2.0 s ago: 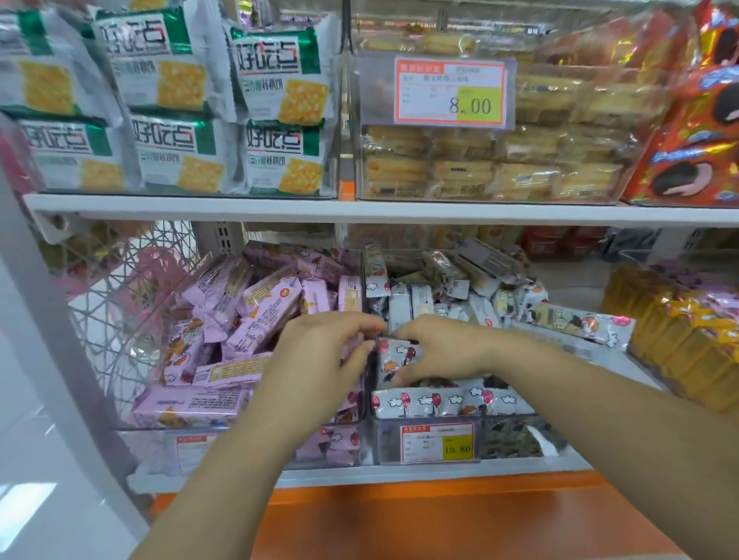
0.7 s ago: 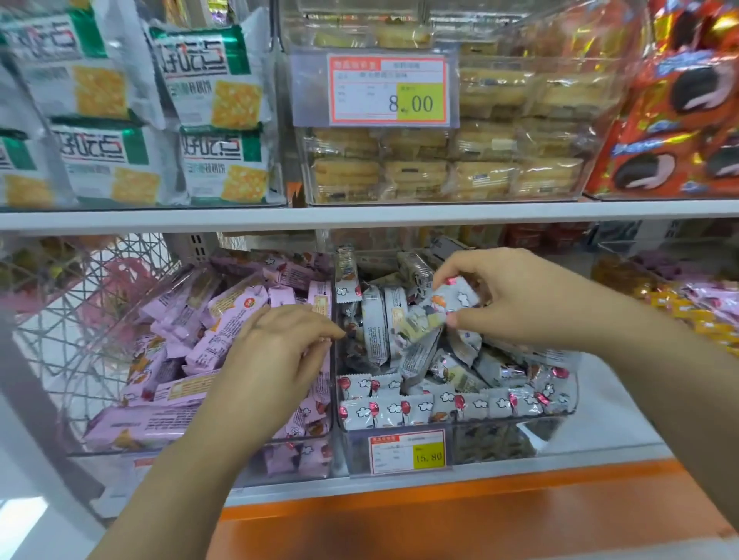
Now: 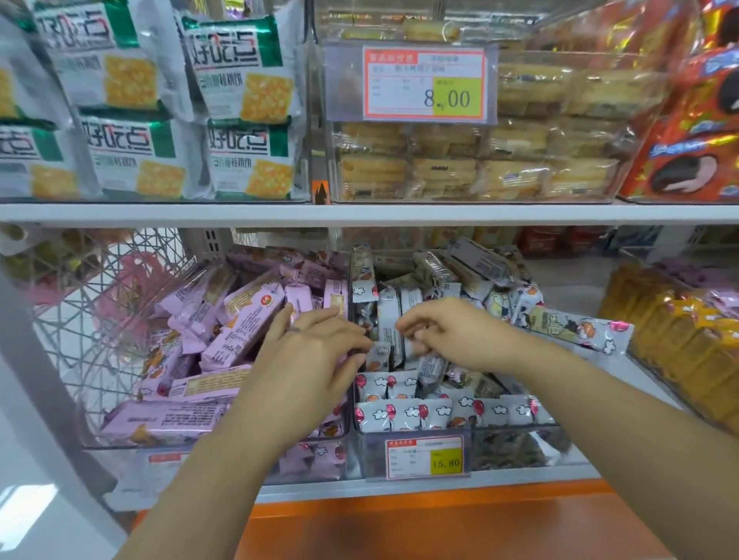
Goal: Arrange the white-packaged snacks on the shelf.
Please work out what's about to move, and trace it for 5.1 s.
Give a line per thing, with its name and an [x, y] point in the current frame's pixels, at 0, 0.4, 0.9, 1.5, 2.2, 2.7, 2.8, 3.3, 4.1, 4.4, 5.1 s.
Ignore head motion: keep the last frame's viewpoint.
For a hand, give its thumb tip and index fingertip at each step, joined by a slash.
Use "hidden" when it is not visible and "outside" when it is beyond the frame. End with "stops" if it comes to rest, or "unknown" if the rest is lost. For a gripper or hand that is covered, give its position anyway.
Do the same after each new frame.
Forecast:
white snack packet: [432, 367] [432, 364] [448, 353] [451, 324] [419, 320] [398, 365] [398, 366] [403, 371] stops
white snack packet: hidden hidden hidden hidden hidden hidden hidden [443, 358] [463, 318] [428, 323] [438, 357]
left hand: [362, 356]/[372, 342] [357, 357]/[370, 342] [420, 347]/[432, 313] [437, 322]/[426, 257] [376, 334]/[390, 326] [379, 352]/[392, 341] [386, 354]/[400, 337] [402, 352]/[403, 353] [401, 350]/[407, 349] [406, 335]/[407, 316] [399, 348]/[408, 344]
right hand: [416, 327]/[390, 322] [451, 346]/[417, 337] [466, 338]/[437, 331] [443, 340]/[447, 294] [404, 322]/[443, 335] [396, 361]/[394, 360] [393, 356]/[392, 365] [453, 364]/[437, 350] [470, 313]/[476, 305] [446, 353]/[450, 331] [431, 320]/[428, 321]

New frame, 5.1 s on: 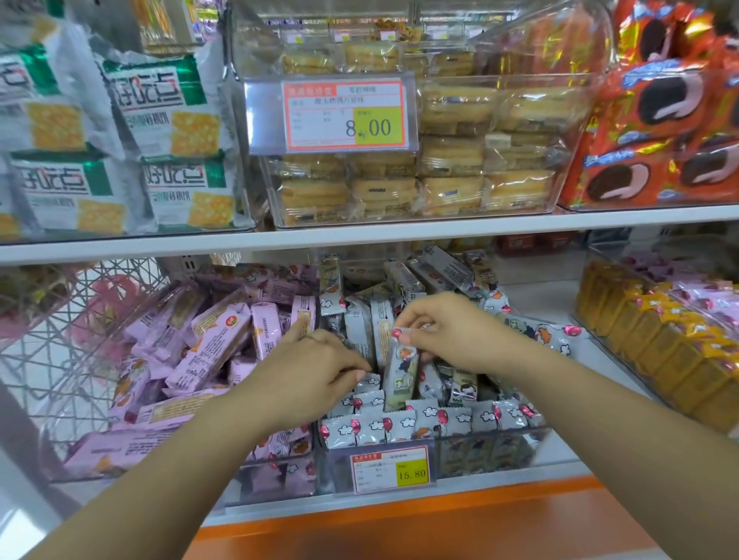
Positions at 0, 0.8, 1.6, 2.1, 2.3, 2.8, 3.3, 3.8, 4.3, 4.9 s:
white snack packet: [401, 369] [406, 369] [427, 373] [402, 387] [399, 401] stops
white snack packet: hidden hidden hidden hidden hidden [418, 369] [428, 350] [418, 331] [407, 372] [399, 352]
left hand: [365, 362]/[376, 356] [363, 366]/[371, 363] [369, 375]/[373, 365] [370, 373]/[374, 366] [372, 371]/[379, 361] [380, 380]/[398, 377] [375, 366]/[393, 361] [370, 372]/[384, 366] [360, 369]/[384, 346] [357, 368]/[381, 343]
right hand: [395, 332]/[393, 333] [399, 368]/[391, 352] [424, 383]/[408, 372] [394, 399]/[390, 379] [380, 384]/[393, 398] [403, 366]/[403, 328] [425, 345]/[423, 320] [422, 304]/[434, 294] [417, 381]/[399, 349] [388, 356]/[394, 326]

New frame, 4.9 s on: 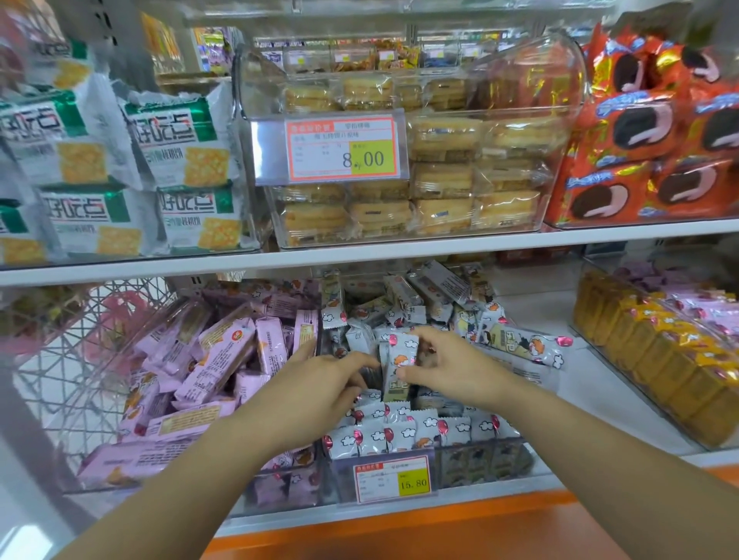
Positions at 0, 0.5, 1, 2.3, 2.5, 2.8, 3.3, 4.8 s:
white snack packet: [400, 364] [387, 384] [371, 395] stops
white snack packet: hidden hidden [426, 341] [392, 389] stops
white snack packet: [363, 343] [363, 343] [363, 343] [363, 343] [363, 343] [356, 356] [383, 335] [337, 389]
left hand: [357, 380]/[381, 355] [387, 370]/[391, 353] [384, 380]/[387, 377] [320, 345]/[338, 329] [313, 356]/[331, 341] [308, 349]/[326, 338] [324, 352]/[341, 331] [310, 345]/[324, 331]
right hand: [387, 368]/[393, 338] [413, 353]/[396, 333] [428, 343]/[414, 319] [373, 305]/[369, 282] [373, 311]/[375, 286] [343, 357]/[363, 333] [412, 338]/[408, 312] [350, 339]/[356, 302]

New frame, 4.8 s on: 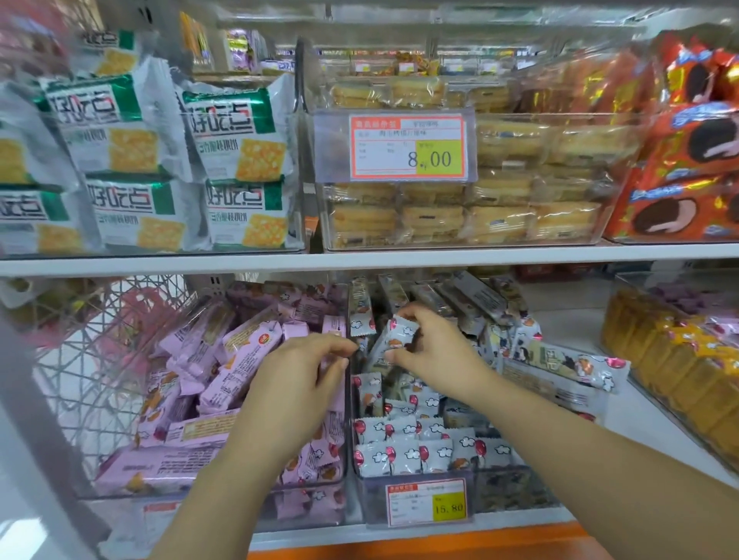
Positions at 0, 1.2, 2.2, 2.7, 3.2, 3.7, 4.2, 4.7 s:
white snack packet: [390, 342] [375, 386] stops
white snack packet: hidden hidden [400, 342] [371, 370] stops
white snack packet: hidden hidden hidden hidden [450, 387] [449, 383] [457, 359] [429, 372]
left hand: [343, 353]/[358, 339] [371, 364]/[392, 363] [368, 366]/[390, 364] [352, 355]/[375, 354] [354, 356]/[376, 350] [360, 355]/[380, 347] [421, 364]/[425, 336] [431, 390]/[417, 344]
right hand: [382, 348]/[387, 309] [385, 396]/[375, 388] [396, 350]/[394, 328] [380, 379]/[369, 371] [450, 391]/[430, 370] [458, 353]/[435, 355] [509, 333]/[486, 319] [456, 378]/[463, 310]

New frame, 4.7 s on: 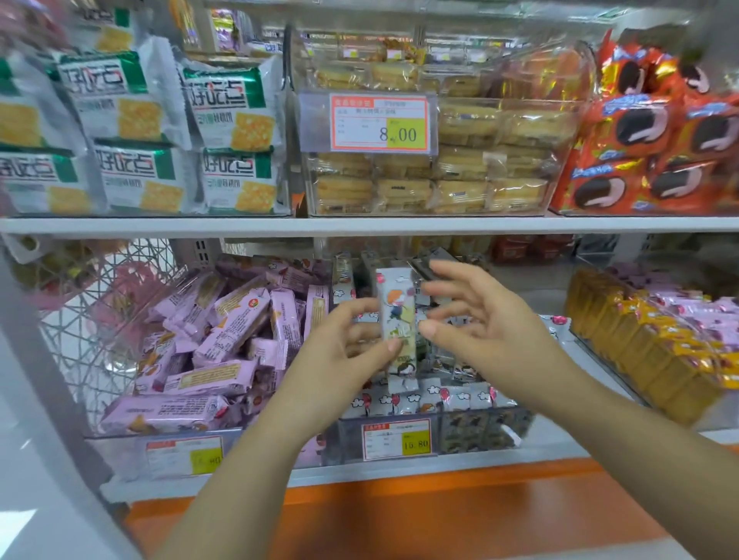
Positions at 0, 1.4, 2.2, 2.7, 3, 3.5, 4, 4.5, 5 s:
white snack packet: [398, 323] [371, 343] [375, 351] [371, 354] [372, 352] hidden hidden hidden hidden
white snack packet: [376, 272] [376, 272] [376, 272] [376, 272] [377, 270] [426, 312] [407, 316] [401, 317] [380, 311]
left hand: [399, 337]/[389, 300] [333, 329]/[346, 318] [374, 341]/[384, 338] [382, 341]/[388, 335] [384, 350]/[386, 335] [378, 336]/[387, 327] [369, 337]/[387, 320] [365, 340]/[384, 317] [363, 339]/[378, 329]
right hand: [419, 323]/[425, 265] [371, 329]/[366, 326] [388, 340]/[375, 337] [383, 295]/[364, 260] [386, 282]/[375, 262] [443, 338]/[430, 310] [413, 328]/[407, 300] [409, 305]/[409, 303] [390, 319]/[383, 294]

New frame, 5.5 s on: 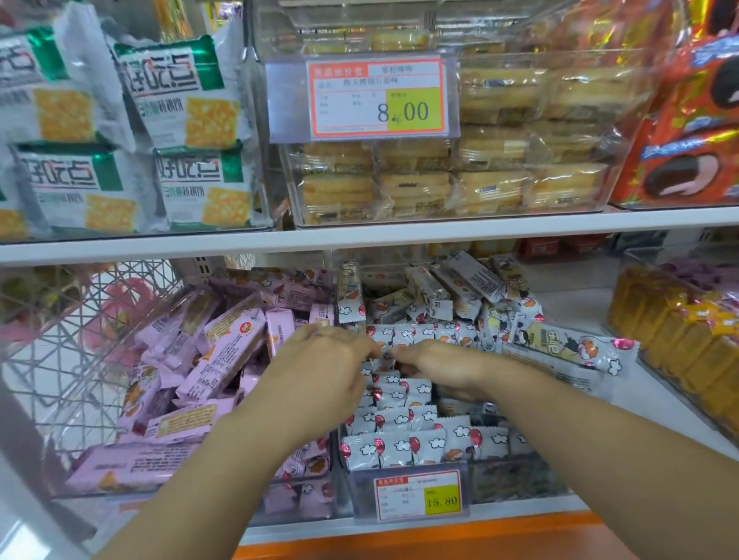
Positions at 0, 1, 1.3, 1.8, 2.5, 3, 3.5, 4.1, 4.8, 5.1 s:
white snack packet: [350, 294] [355, 294] [421, 308] [575, 308] [492, 346] [411, 369] stops
white snack packet: hidden hidden [354, 301] [354, 301] [354, 301] [354, 301] [354, 301] [367, 304] [387, 308] [407, 327]
left hand: [363, 355]/[388, 333] [313, 349]/[338, 333] [335, 358]/[360, 344] [420, 357]/[435, 350] [401, 357]/[412, 359] [391, 347]/[408, 338] [377, 346]/[400, 339] [388, 304]/[382, 292] [389, 305]/[392, 289] [407, 317]/[409, 293]
right hand: [382, 346]/[382, 353] [351, 306]/[351, 298] [436, 300]/[423, 283] [586, 303]/[584, 289] [502, 336]/[470, 297] [416, 367]/[397, 342] [432, 365]/[405, 356] [444, 344]/[416, 322] [452, 333]/[436, 300] [455, 325]/[437, 301]

